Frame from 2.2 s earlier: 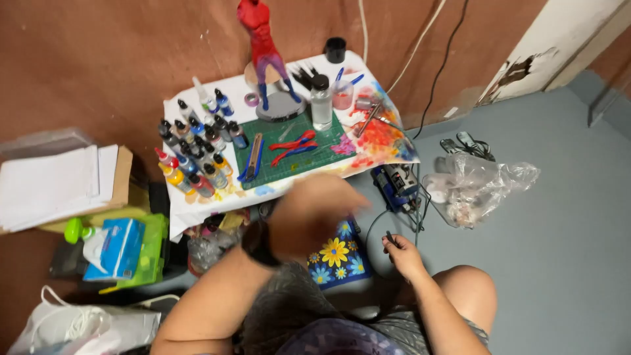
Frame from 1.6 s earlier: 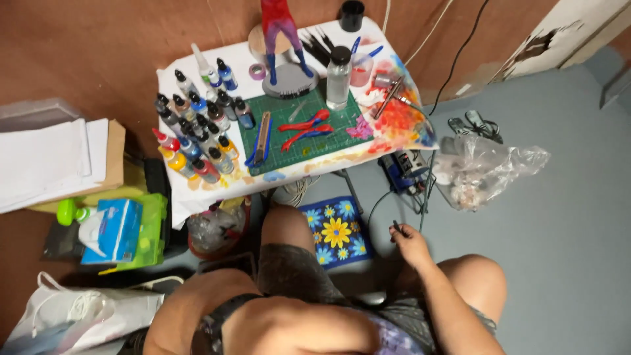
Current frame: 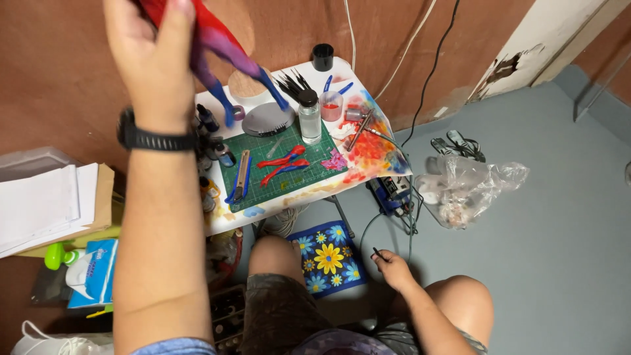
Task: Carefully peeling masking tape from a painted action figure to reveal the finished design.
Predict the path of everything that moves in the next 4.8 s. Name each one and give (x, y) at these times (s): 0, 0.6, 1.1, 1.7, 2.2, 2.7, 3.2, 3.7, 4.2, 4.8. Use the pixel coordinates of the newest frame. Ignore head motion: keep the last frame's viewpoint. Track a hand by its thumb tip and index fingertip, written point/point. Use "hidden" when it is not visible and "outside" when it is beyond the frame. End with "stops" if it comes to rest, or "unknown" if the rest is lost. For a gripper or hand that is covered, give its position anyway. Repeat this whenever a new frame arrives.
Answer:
red and blue action figure: hidden (353, 245) (366, 267) (373, 262) (374, 264) (373, 264) (372, 267) (371, 268) (368, 268) (365, 261)
black tweezers: (380, 255) (480, 269) (464, 269) (424, 265) (414, 265) (410, 256) (415, 256) (423, 255) (433, 248) (436, 247)
pink masking tape piece: hidden (358, 224) (374, 252) hidden hidden hidden (392, 250) (398, 247) (399, 238) (399, 241)
right hand: (374, 255)/(376, 264) (466, 267)/(448, 260) (459, 265)/(440, 255) (396, 250)/(400, 245) (400, 247)/(397, 251) (398, 249)/(397, 251) (400, 249)/(399, 251) (409, 247)/(407, 252) (414, 242)/(412, 246) (414, 247)/(415, 249)

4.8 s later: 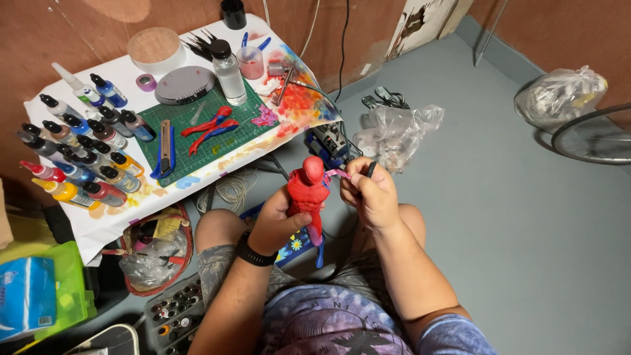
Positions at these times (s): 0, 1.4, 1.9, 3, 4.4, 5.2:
red and blue action figure: (310, 199) (290, 199) (277, 206) (286, 202) (296, 192) (302, 176)
black tweezers: (370, 171) (328, 171) (314, 176) (309, 192) (335, 178) (347, 157)
pink masking tape piece: (337, 174) (298, 174) (276, 181) (284, 184) (302, 168) (311, 148)
left hand: (314, 216)/(314, 191) (286, 203)/(289, 178) (265, 205)/(278, 184) (275, 193)/(282, 175) (286, 180)/(294, 160) (286, 160)/(299, 147)
right hand: (351, 175)/(353, 177) (307, 171)/(307, 176) (286, 179)/(287, 173) (291, 184)/(294, 187) (317, 166)/(328, 148) (316, 146)/(317, 141)

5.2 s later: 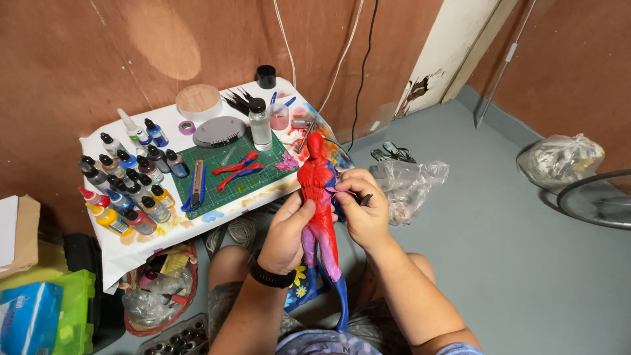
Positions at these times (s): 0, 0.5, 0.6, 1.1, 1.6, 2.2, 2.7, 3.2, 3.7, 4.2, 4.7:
red and blue action figure: (321, 215) (321, 218) (321, 218) (321, 217) (317, 216) (309, 208) (311, 211) (306, 215) (308, 214) (309, 203) (313, 221)
black tweezers: (364, 200) (364, 205) (364, 205) (363, 210) (361, 215) (360, 225) (367, 213) (388, 210) (368, 220) (350, 218) (359, 213)
pink masking tape piece: (332, 190) (334, 195) (334, 196) (335, 198) (331, 204) (329, 209) (332, 206) (343, 208) (343, 223) (335, 229) (344, 228)
left hand: (309, 200)/(320, 190) (309, 198)/(320, 193) (309, 198)/(319, 193) (310, 198)/(318, 189) (306, 197)/(312, 185) (301, 191)/(304, 176) (301, 194)/(307, 181) (297, 199)/(304, 188) (305, 205)/(299, 179) (318, 215)/(303, 186) (304, 215)/(311, 195)
right hand: (336, 189)/(337, 185) (339, 194)/(339, 195) (339, 195)/(339, 195) (339, 198)/(339, 199) (339, 204)/(340, 206) (338, 213)/(338, 214) (350, 203)/(350, 204) (359, 199)/(363, 198) (343, 210)/(343, 196) (328, 215)/(328, 209) (340, 216)/(336, 214)

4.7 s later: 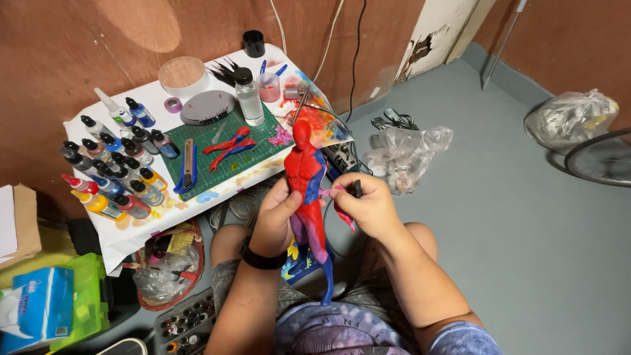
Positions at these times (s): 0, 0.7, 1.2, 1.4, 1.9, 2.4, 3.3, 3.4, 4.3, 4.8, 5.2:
red and blue action figure: (309, 199) (307, 204) (313, 209) (312, 208) (312, 212) (312, 212) (309, 210) stops
black tweezers: (357, 188) (367, 182) (347, 194) (342, 193) (349, 188) (353, 184) (358, 182) (358, 182) (360, 181) (363, 181) (366, 184)
pink masking tape piece: (341, 205) (343, 199) (332, 211) (326, 203) (330, 200) (332, 199) (331, 192) (330, 192) (328, 183) stops
left hand: (299, 193)/(306, 172) (293, 192)/(310, 184) (305, 197)/(309, 172) (314, 195)/(311, 173) (311, 190)/(323, 190) (307, 192)/(323, 195) (301, 188)/(324, 200) (300, 187)/(324, 200) (291, 186)/(323, 196) (292, 193)/(323, 194) (293, 194)/(320, 193)
right hand: (337, 192)/(332, 191) (342, 183)/(339, 170) (323, 193)/(325, 199) (322, 191)/(323, 196) (324, 193)/(322, 197) (326, 190)/(326, 192) (331, 186)/(330, 187) (332, 185)/(332, 186) (335, 182)/(334, 182) (340, 181)/(338, 181) (344, 177)/(342, 178)

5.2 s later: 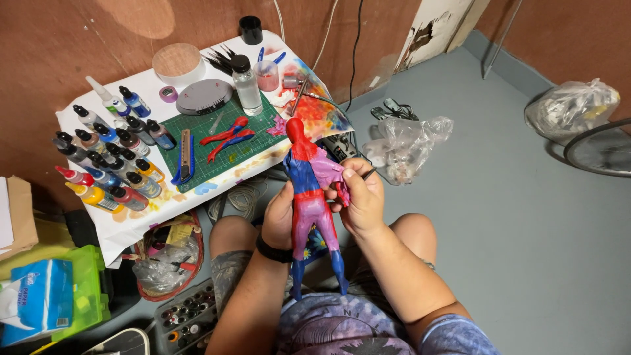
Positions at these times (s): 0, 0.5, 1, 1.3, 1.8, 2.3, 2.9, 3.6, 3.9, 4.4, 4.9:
black tweezers: (367, 175) (364, 175) (361, 173) (354, 178) (364, 173) (368, 170) (367, 170) (365, 172) (365, 173) (369, 172) (376, 170)
left hand: (293, 185)/(321, 184) (303, 184)/(307, 164) (300, 183)/(302, 162) (304, 182)/(304, 161) (302, 181)/(306, 162) (302, 190)/(309, 170) (297, 191)/(308, 175) (297, 194)/(311, 176) (291, 194)/(312, 187) (297, 186)/(321, 191) (323, 195)/(322, 180)
right hand: (345, 168)/(343, 168) (344, 169)/(336, 163) (350, 168)/(331, 163) (324, 175)/(330, 162) (337, 168)/(340, 165) (345, 167)/(342, 167) (350, 168)/(344, 168) (351, 170)/(343, 169) (350, 170)/(343, 168) (348, 172)/(342, 169) (347, 164)/(345, 164)

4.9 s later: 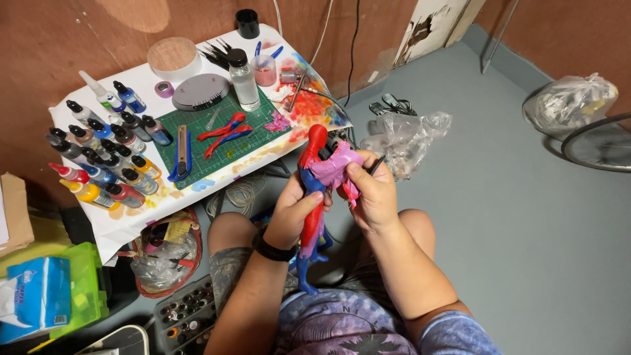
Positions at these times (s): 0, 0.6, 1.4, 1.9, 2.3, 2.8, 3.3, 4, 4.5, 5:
red and blue action figure: (313, 197) (298, 183) (300, 173) (248, 175) (236, 186) (240, 183) (244, 183) (246, 186) (258, 189) (247, 196)
black tweezers: (376, 166) (390, 167) (341, 138) (319, 124) (277, 117) (284, 112) (282, 111) (294, 100) (288, 101) (281, 102)
pink masking tape piece: (337, 168) (351, 163) (335, 177) (301, 126) (272, 121) (275, 121) (273, 122) (275, 120) (273, 123) (271, 123)
left hand: (322, 192)/(320, 176) (309, 187)/(301, 165) (314, 179)/(283, 157) (273, 182)/(245, 169) (259, 188)/(239, 184) (265, 185)/(245, 177) (267, 187)/(247, 178) (269, 187)/(248, 176) (262, 187)/(261, 175) (229, 197)/(264, 164)
right hand: (345, 160)/(344, 160) (366, 162)/(364, 160) (334, 188)/(334, 168) (307, 126)/(308, 118) (277, 127)/(274, 117) (283, 118)/(278, 110) (279, 125)/(282, 113) (281, 115)/(279, 108) (282, 123)/(281, 120) (274, 109)/(276, 105)

